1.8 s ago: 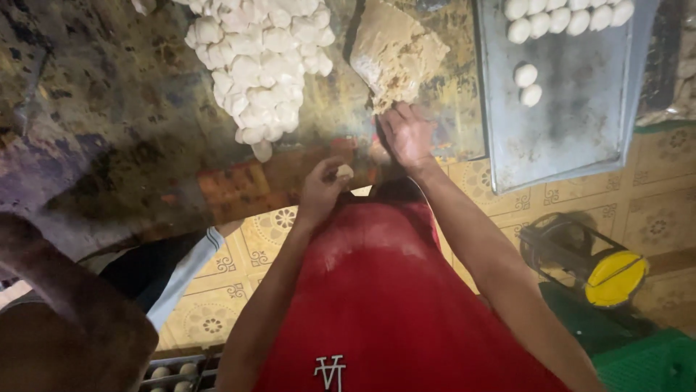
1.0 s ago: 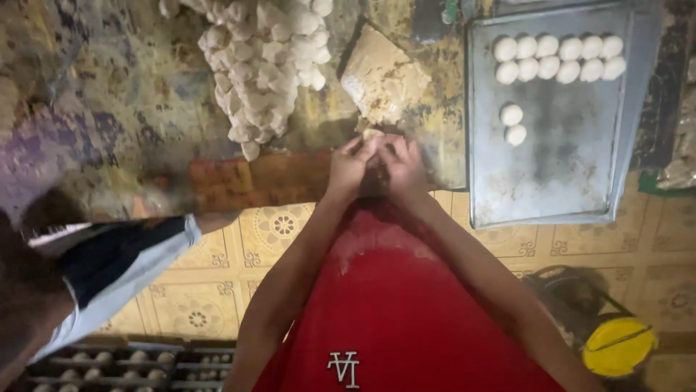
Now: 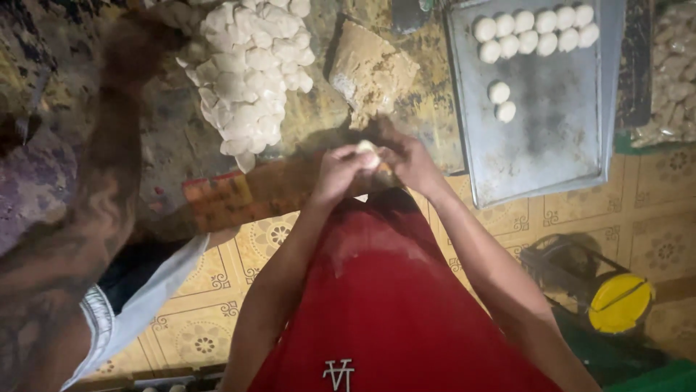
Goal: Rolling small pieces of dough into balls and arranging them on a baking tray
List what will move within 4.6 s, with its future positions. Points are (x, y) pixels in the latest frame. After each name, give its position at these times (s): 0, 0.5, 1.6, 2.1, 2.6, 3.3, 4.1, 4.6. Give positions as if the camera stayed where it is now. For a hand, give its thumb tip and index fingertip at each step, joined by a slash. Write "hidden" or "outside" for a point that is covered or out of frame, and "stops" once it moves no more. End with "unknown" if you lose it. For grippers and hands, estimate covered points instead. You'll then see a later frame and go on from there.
small white dough ball: (367, 150) (404, 136) (410, 144) (537, 75) (519, 79) stops
small white dough ball: hidden hidden hidden hidden (254, 147) (331, 170) (352, 122) (378, 132)
left hand: (373, 155)/(365, 146) (408, 145)/(407, 129) (403, 132)/(405, 119) (408, 149)/(419, 136) (268, 146)/(239, 144) (339, 173)/(334, 164) (361, 126)/(352, 118) (385, 139)/(381, 126)
right hand: (375, 148)/(370, 136) (411, 140)/(406, 129) (410, 136)/(411, 128) (535, 84)/(544, 74) (499, 110)/(495, 105) (352, 114)/(355, 105) (379, 143)/(365, 125) (386, 127)/(382, 114)

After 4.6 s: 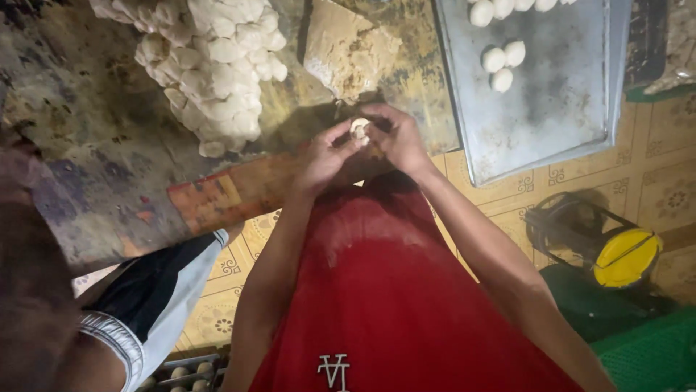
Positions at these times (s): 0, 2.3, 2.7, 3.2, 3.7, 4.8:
small white dough ball: (360, 130) (522, 76) stops
small white dough ball: hidden hidden (245, 151) (344, 176) (360, 117) (369, 129)
left hand: (368, 139)/(362, 125) (255, 146)/(242, 137) (236, 164)/(238, 166) (352, 181)/(343, 167) (364, 135)/(355, 116) (365, 137)/(362, 128)
right hand: (365, 131)/(360, 118) (423, 136)/(421, 140) (350, 136)/(348, 122) (350, 118)/(352, 110) (366, 122)/(368, 114) (376, 151)/(373, 133)

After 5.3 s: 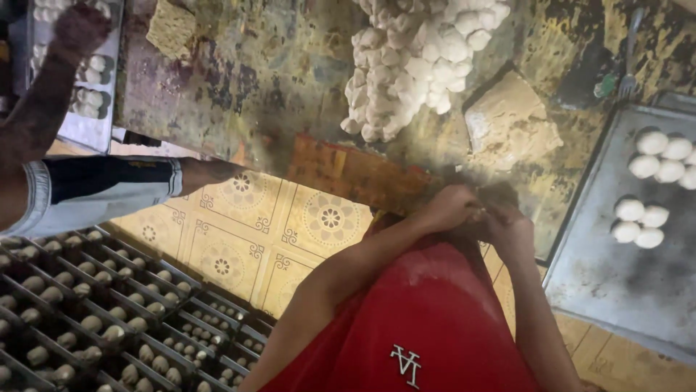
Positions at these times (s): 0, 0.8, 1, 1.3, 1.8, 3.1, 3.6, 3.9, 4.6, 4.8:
small white dough ball: (477, 207) (519, 217) (637, 232) (677, 220) stops
small white dough ball: hidden hidden hidden hidden hidden (447, 197) (454, 174) (467, 182) (492, 189) (492, 197)
left hand: (484, 212)/(483, 208) (492, 200)/(501, 190) (499, 211)/(509, 202) (500, 200)/(509, 192) (388, 105)/(388, 99) (450, 200)/(450, 192) (453, 175)/(449, 170) (468, 192)/(466, 178) (493, 199)/(496, 184) (491, 201)/(495, 192)
right hand: (475, 210)/(484, 209) (537, 223)/(547, 217) (675, 248)/(675, 243) (676, 226)/outside (546, 216)/(549, 208) (485, 172)/(485, 173) (446, 192)/(447, 186) (454, 188)/(455, 185) (496, 198)/(499, 195) (495, 207)/(502, 196)

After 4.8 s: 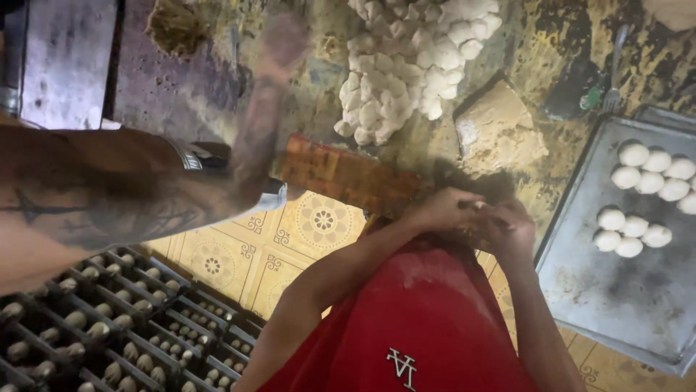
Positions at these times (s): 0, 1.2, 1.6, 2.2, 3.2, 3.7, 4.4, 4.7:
small white dough ball: (481, 207) (531, 238) (648, 255) stops
small white dough ball: hidden hidden hidden hidden (455, 194) (445, 189) (455, 193) (465, 204)
left hand: (478, 210)/(483, 202) (498, 231)/(511, 223) (491, 220)/(498, 214) (399, 132)/(402, 123) (458, 190)/(458, 189) (446, 202)/(450, 187) (455, 199)/(461, 187) (473, 210)/(472, 207)
right hand: (482, 216)/(488, 206) (551, 243)/(559, 240) (640, 261)/(665, 262) (510, 225)/(510, 220) (472, 184)/(472, 187) (437, 191)/(445, 181) (445, 197)/(447, 188) (479, 209)/(483, 205)

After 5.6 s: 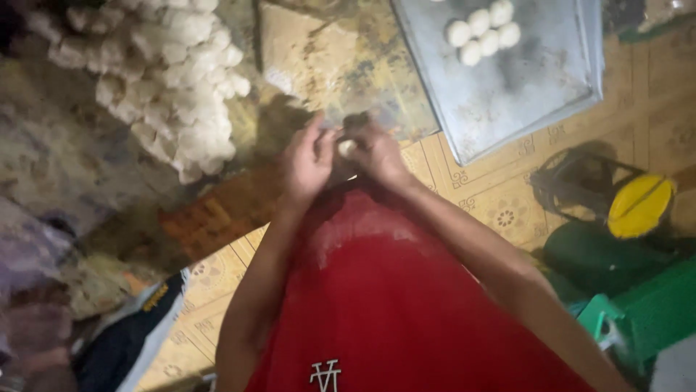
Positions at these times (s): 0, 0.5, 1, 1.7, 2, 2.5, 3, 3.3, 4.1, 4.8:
small white dough ball: (347, 148) (524, 5) outside stops
small white dough ball: hidden hidden hidden (284, 182) (309, 178) (300, 131) (296, 155) (302, 158) (344, 140) (430, 92)
left hand: (333, 140)/(328, 120) (344, 131)/(340, 116) (224, 165)/(232, 147) (291, 182)/(284, 179) (317, 181)/(310, 169) (306, 132)/(298, 125) (313, 162)/(305, 146) (311, 160)/(305, 143) (341, 157)/(338, 145) (331, 151)/(330, 132)
right hand: (347, 148)/(342, 136) (531, 16)/(534, 15) (503, 31)/(498, 26) (303, 121)/(308, 109) (302, 108)/(312, 113) (325, 144)/(306, 136) (295, 168)/(293, 159) (305, 165)/(302, 159) (345, 151)/(347, 145) (429, 97)/(433, 88)

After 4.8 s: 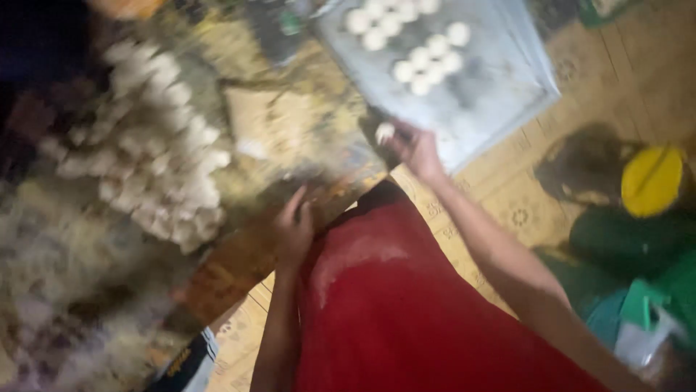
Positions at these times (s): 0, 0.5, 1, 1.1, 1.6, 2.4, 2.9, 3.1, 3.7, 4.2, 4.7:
small white dough ball: (385, 133) (421, 93) (454, 56) stops
small white dough ball: hidden hidden hidden hidden (157, 261) (283, 231) (273, 228) (282, 224) (282, 180) (279, 199) (281, 200)
left hand: (308, 202)/(303, 186) (312, 183)/(309, 169) (209, 224)/(195, 215) (194, 232)/(186, 220) (179, 260)/(171, 258) (287, 232)/(284, 219) (283, 228)/(273, 219) (290, 222)/(282, 216) (289, 182)/(287, 177) (287, 209)/(279, 189) (290, 203)/(285, 190)
right hand: (386, 138)/(387, 128) (445, 52)/(461, 43) (338, 162)/(337, 163) (319, 175)/(317, 172) (309, 186)/(309, 182) (280, 162)/(280, 138) (278, 171)/(283, 160) (277, 164)/(289, 163) (295, 193)/(286, 191) (282, 199)/(276, 192) (283, 214)/(281, 204)

